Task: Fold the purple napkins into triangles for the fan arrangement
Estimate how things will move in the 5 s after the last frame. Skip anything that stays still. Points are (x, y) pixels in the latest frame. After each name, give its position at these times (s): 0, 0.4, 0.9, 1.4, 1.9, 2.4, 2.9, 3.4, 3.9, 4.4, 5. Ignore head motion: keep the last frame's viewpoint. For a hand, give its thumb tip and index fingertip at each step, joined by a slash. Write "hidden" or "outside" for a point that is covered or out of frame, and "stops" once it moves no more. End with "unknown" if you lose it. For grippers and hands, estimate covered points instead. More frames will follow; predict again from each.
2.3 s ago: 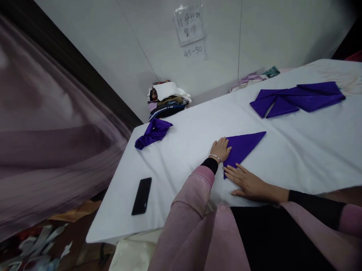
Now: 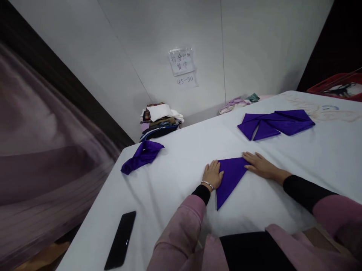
right hand: (245, 167)/(241, 156) (235, 179)/(228, 165) (243, 171)/(239, 157) (244, 172)/(238, 160) (241, 184)/(233, 168) (226, 237)/(210, 230) (233, 196)/(222, 192) (234, 190)/(224, 187) (235, 173)/(230, 170) (229, 163)/(229, 164) (230, 163)/(230, 163)

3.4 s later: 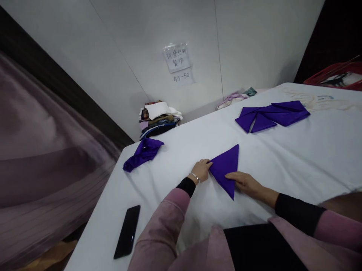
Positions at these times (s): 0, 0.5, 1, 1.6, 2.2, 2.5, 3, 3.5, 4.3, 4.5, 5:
left hand: (207, 171)/(214, 164) (209, 174)/(210, 174) (209, 173)/(210, 175) (209, 173)/(210, 175) (207, 172)/(208, 176) (206, 172)/(209, 176) (207, 174)/(208, 173) (205, 178)/(207, 175) (206, 179)/(209, 177) (210, 180)/(210, 178) (211, 180)/(211, 178)
right hand: (233, 180)/(223, 178) (233, 163)/(228, 162) (228, 155)/(227, 156) (228, 156)/(228, 156) (228, 153)/(230, 156) (229, 152)/(230, 154) (229, 152)/(231, 153) (229, 152)/(231, 154) (228, 151)/(229, 152) (227, 151)/(229, 152) (226, 149)/(230, 151)

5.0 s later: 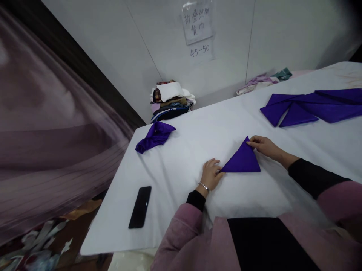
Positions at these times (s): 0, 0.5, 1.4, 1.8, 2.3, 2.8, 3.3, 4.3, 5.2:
purple triangular napkin: (243, 160) (244, 168) (235, 175) (235, 175) (235, 175) (235, 174) (235, 170) (239, 162) (240, 161)
left hand: (223, 173)/(223, 171) (219, 172)/(223, 169) (222, 173)/(221, 171) (222, 174)/(221, 170) (218, 173)/(224, 166) (216, 174)/(224, 168) (213, 172)/(223, 167) (219, 161)/(221, 159) (218, 159)/(219, 157)
right hand: (246, 142)/(250, 145) (266, 193)/(259, 190) (226, 176)/(219, 167) (226, 179)/(220, 168) (226, 178)/(220, 167) (247, 205)/(229, 202) (237, 196)/(224, 193) (250, 150)/(253, 139) (255, 147)/(254, 137)

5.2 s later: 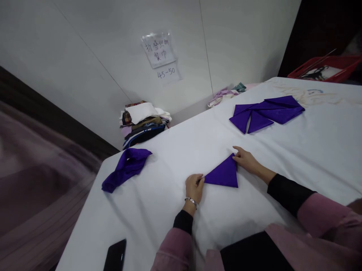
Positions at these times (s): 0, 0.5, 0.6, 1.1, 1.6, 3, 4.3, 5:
left hand: (203, 178)/(204, 176) (203, 178)/(204, 176) (203, 179)/(204, 176) (203, 179)/(204, 177) (202, 178)/(204, 177) (247, 195)/(232, 174) (243, 195)/(232, 173) (209, 177)/(200, 169)
right hand: (234, 157)/(231, 147) (233, 156)/(230, 146) (233, 156)/(230, 146) (231, 155)/(228, 146) (231, 155)/(228, 147) (240, 168)/(239, 165) (222, 179)/(222, 164) (223, 181)/(222, 165)

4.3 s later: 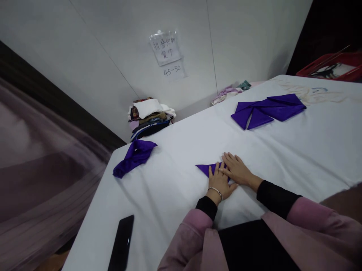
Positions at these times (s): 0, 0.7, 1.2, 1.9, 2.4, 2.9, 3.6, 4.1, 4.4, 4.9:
left hand: (238, 184)/(229, 165) (208, 168)/(200, 161) (226, 165)/(215, 158) unknown
right hand: (220, 170)/(221, 157) (221, 172)/(220, 158) (222, 168)/(220, 157) (225, 164)/(223, 153) (226, 161)/(223, 152) (209, 173)/(203, 160) (218, 155)/(217, 144) (210, 165)/(208, 154) (210, 164)/(208, 153) (218, 154)/(219, 143)

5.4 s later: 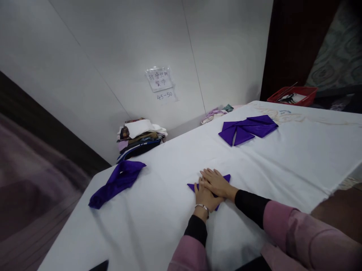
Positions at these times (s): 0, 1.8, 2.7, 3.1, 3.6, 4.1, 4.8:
left hand: (223, 197)/(210, 176) (205, 175)/(198, 169) (188, 171)/(178, 169) (211, 180)/(200, 175) (192, 175)/(186, 171) unknown
right hand: (201, 183)/(200, 172) (203, 185)/(201, 174) (202, 184)/(201, 174) (205, 184)/(201, 175) (202, 184)/(201, 174) (203, 184)/(201, 174) (210, 178)/(207, 169)

